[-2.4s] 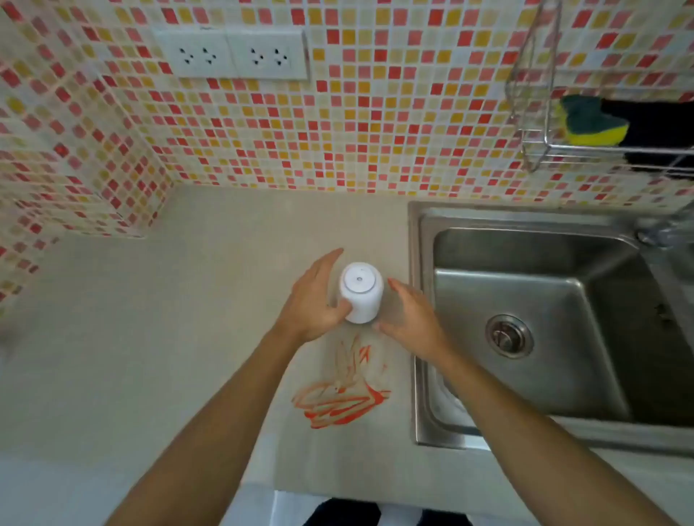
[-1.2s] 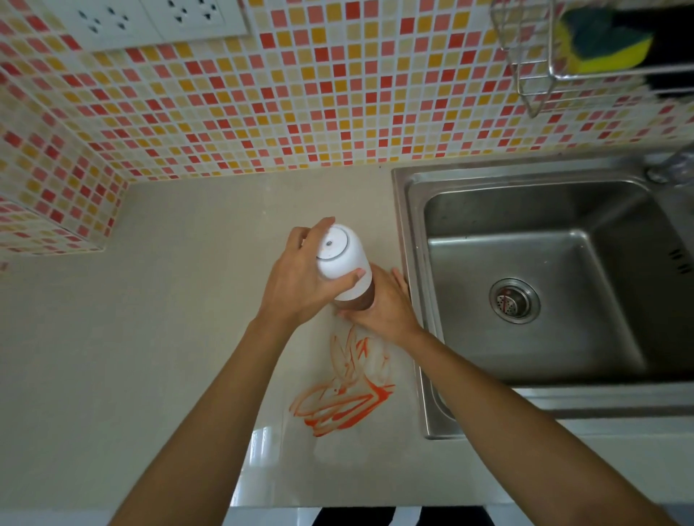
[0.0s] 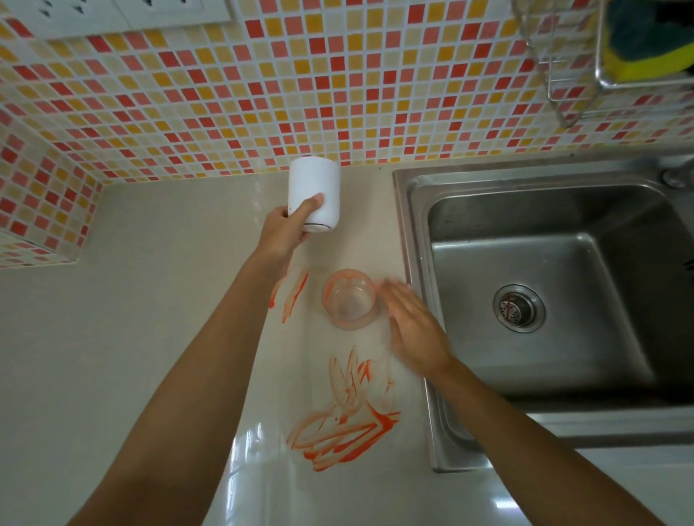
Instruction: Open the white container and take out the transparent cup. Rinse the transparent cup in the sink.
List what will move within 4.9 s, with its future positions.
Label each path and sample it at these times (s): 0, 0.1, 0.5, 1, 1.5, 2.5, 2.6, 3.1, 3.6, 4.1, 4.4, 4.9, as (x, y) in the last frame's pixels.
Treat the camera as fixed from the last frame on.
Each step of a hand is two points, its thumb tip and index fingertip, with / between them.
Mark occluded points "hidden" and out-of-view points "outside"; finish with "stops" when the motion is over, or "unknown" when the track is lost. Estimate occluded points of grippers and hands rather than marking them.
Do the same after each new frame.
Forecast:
white cylindrical container cover: (314, 193) (315, 197) (332, 211) (333, 219) stops
transparent cup: (351, 298) (351, 298) (351, 298) (351, 298) (345, 295) (542, 343) (538, 341) (523, 332) (568, 273) (676, 199) (682, 198) (685, 206)
left hand: (321, 199)/(312, 209) (326, 204)/(308, 210) (353, 238)/(317, 199) (332, 252)/(302, 204) (379, 322)/(341, 278) (572, 380)/(571, 326) (564, 383)/(568, 330) (543, 370)/(569, 327) (603, 297)/(597, 246) outside outside outside
right hand: (394, 311)/(384, 283) (404, 306)/(394, 276) (405, 307)/(397, 276) (404, 305)/(395, 275) (521, 359)/(527, 331) (662, 404)/(647, 403) (661, 404)/(642, 391) (658, 399)/(645, 367) outside outside/(692, 185) (691, 197)/(684, 189) outside/(688, 194)

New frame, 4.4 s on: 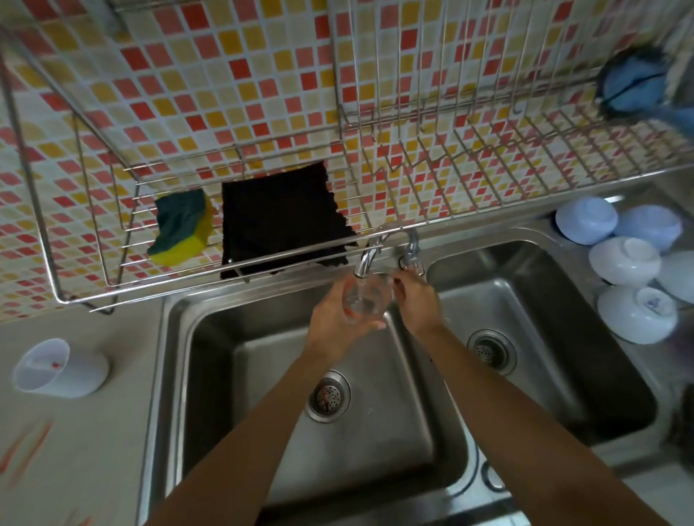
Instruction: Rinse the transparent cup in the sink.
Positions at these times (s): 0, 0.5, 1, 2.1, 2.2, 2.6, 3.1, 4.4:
transparent cup: (367, 298) (369, 306) (363, 319) (344, 313) (338, 317) (338, 358) (297, 426) (223, 435)
left hand: (388, 328)/(362, 285) (391, 337)/(368, 296) (386, 346)/(359, 300) (369, 336)/(335, 298) (363, 344)/(330, 306) (361, 397)/(330, 345) (299, 468)/(290, 412) (225, 465)/(213, 417)
right hand: (398, 287)/(393, 280) (397, 286)/(395, 285) (398, 285)/(394, 282) (430, 308)/(424, 290) (414, 349)/(410, 330) (384, 452)/(386, 425) (369, 465)/(380, 444) (305, 470)/(322, 424)

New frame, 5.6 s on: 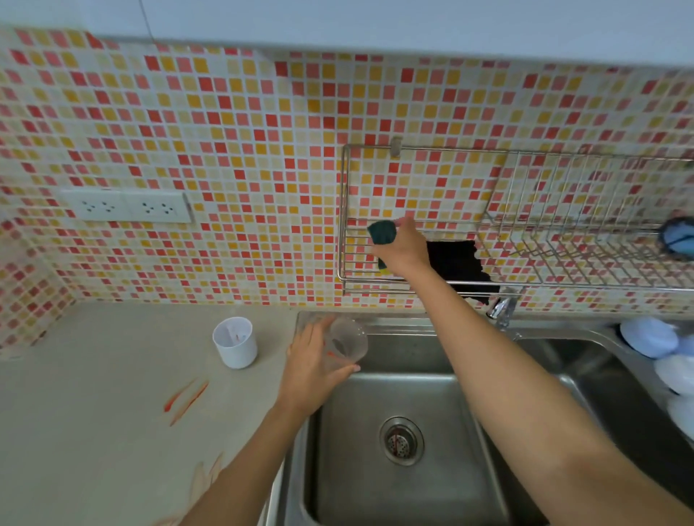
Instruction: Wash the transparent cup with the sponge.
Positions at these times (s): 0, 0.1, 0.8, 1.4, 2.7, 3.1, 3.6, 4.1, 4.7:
transparent cup: (345, 343) (349, 344) (412, 344) (420, 351) (406, 337) (412, 340) (413, 348) (412, 331) (412, 346)
yellow and green sponge: (383, 235) (390, 240) (428, 351) (433, 355) (416, 350) (420, 354) (417, 364) (419, 344) (425, 346)
left hand: (361, 365)/(337, 315) (364, 366)/(342, 317) (421, 372)/(410, 316) (428, 381)/(417, 329) (422, 359)/(399, 314) (413, 362)/(411, 312) (414, 365)/(417, 319) (422, 367)/(399, 309) (409, 365)/(406, 321)
right hand: (371, 248)/(393, 223) (379, 251)/(388, 234) (441, 365)/(425, 350) (450, 369)/(432, 351) (429, 360)/(420, 350) (434, 365)/(418, 353) (434, 377)/(421, 364) (433, 348)/(425, 343) (443, 359)/(424, 347)

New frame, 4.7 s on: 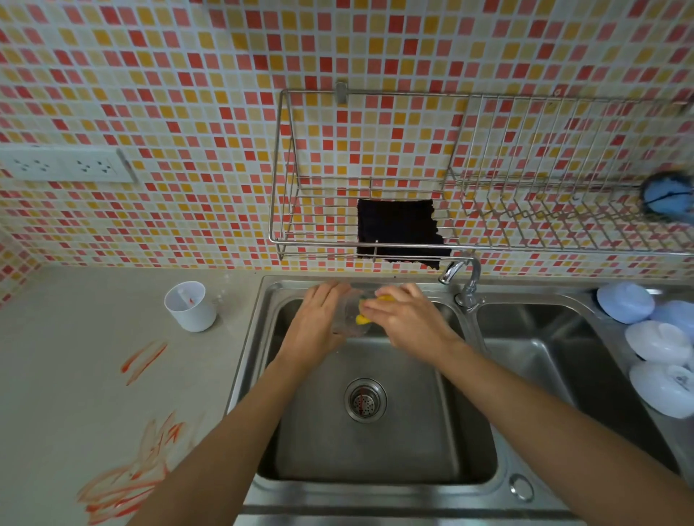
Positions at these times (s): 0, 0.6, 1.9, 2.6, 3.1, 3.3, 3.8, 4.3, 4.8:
transparent cup: (354, 311) (350, 314) (352, 311) (352, 314) (351, 301) (353, 313) (353, 312) (356, 295) (363, 303)
yellow and green sponge: (370, 311) (354, 330) (364, 321) (362, 326) (350, 317) (368, 317) (364, 315) stops
left hand: (351, 331)/(348, 286) (344, 332)/(353, 288) (350, 331)/(353, 285) (347, 334)/(354, 287) (361, 322)/(345, 279) (362, 331)/(357, 286) (353, 331)/(357, 283) (357, 321)/(358, 267) (370, 327)/(354, 279)
right hand: (387, 325)/(367, 313) (366, 345)/(355, 335) (380, 339)/(356, 327) (369, 325)/(367, 328) (369, 325)/(355, 314) (385, 330)/(363, 318) (388, 332)/(363, 315) (370, 314)/(370, 316) (371, 324)/(366, 321)

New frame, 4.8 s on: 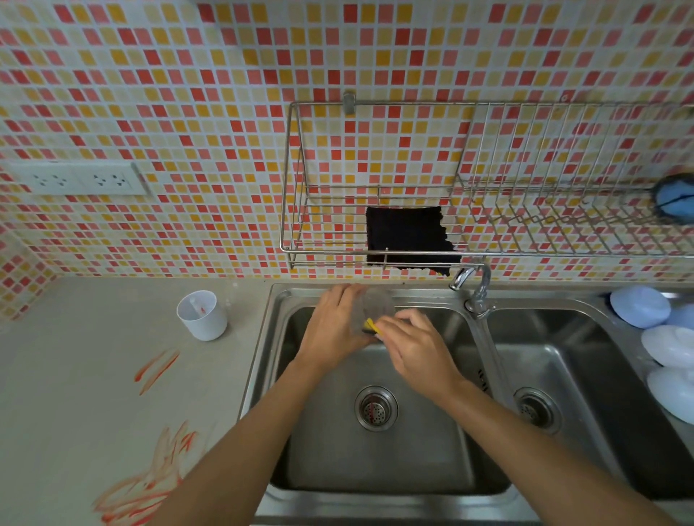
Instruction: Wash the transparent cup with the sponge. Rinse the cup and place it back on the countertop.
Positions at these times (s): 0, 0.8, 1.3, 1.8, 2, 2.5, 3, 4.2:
transparent cup: (373, 310) (369, 327) (366, 310) (366, 322) (367, 318) (362, 321) (339, 314) (434, 315)
yellow and green sponge: (372, 324) (376, 331) (378, 322) (385, 317) (378, 327) (372, 334) (355, 215) (343, 235)
left hand: (381, 334)/(365, 287) (367, 350)/(372, 297) (368, 337)/(360, 277) (363, 345)/(364, 295) (368, 342)/(371, 290) (365, 346)/(363, 293) (348, 337)/(333, 284) (444, 344)/(432, 304)
right hand: (382, 331)/(377, 329) (399, 339)/(382, 330) (384, 325)/(378, 325) (399, 335)/(380, 320) (392, 341)/(370, 332) (391, 348)/(372, 336) (350, 220)/(354, 206) (489, 302)/(486, 302)

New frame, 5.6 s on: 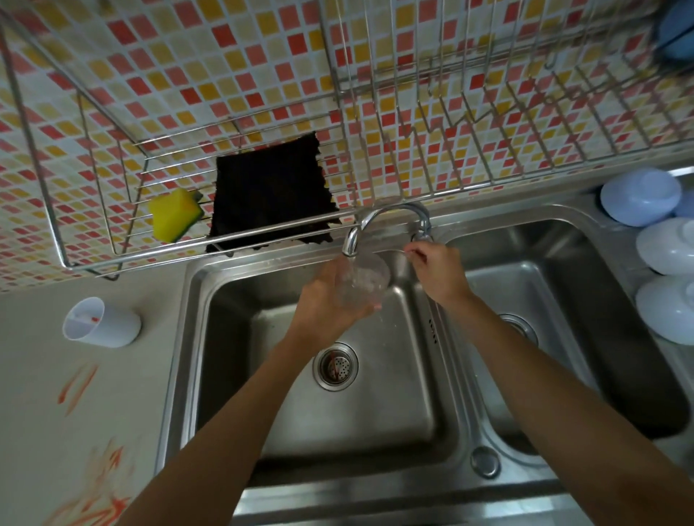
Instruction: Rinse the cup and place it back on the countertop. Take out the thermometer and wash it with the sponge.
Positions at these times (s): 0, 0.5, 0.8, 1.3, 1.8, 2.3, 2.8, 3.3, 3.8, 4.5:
transparent cup: (362, 280) (364, 287) (344, 306) (321, 345) (300, 356) (284, 368) (172, 383) (101, 382) (95, 382) (95, 382)
left hand: (382, 310)/(356, 277) (380, 314)/(358, 272) (351, 333)/(339, 280) (324, 366)/(319, 319) (292, 392)/(310, 352) (280, 408)/(298, 362) (184, 398)/(140, 372) (110, 405)/(81, 378) (52, 392)/(45, 366) (74, 307)/(84, 301)
right hand: (412, 255)/(406, 249) (412, 253)/(407, 247) (432, 245)/(424, 241) (427, 287)/(435, 254) (416, 354)/(422, 322) (406, 355)/(422, 317) (305, 377)/(326, 333) (167, 377)/(188, 331) (139, 356)/(161, 318) (68, 342)/(93, 296)

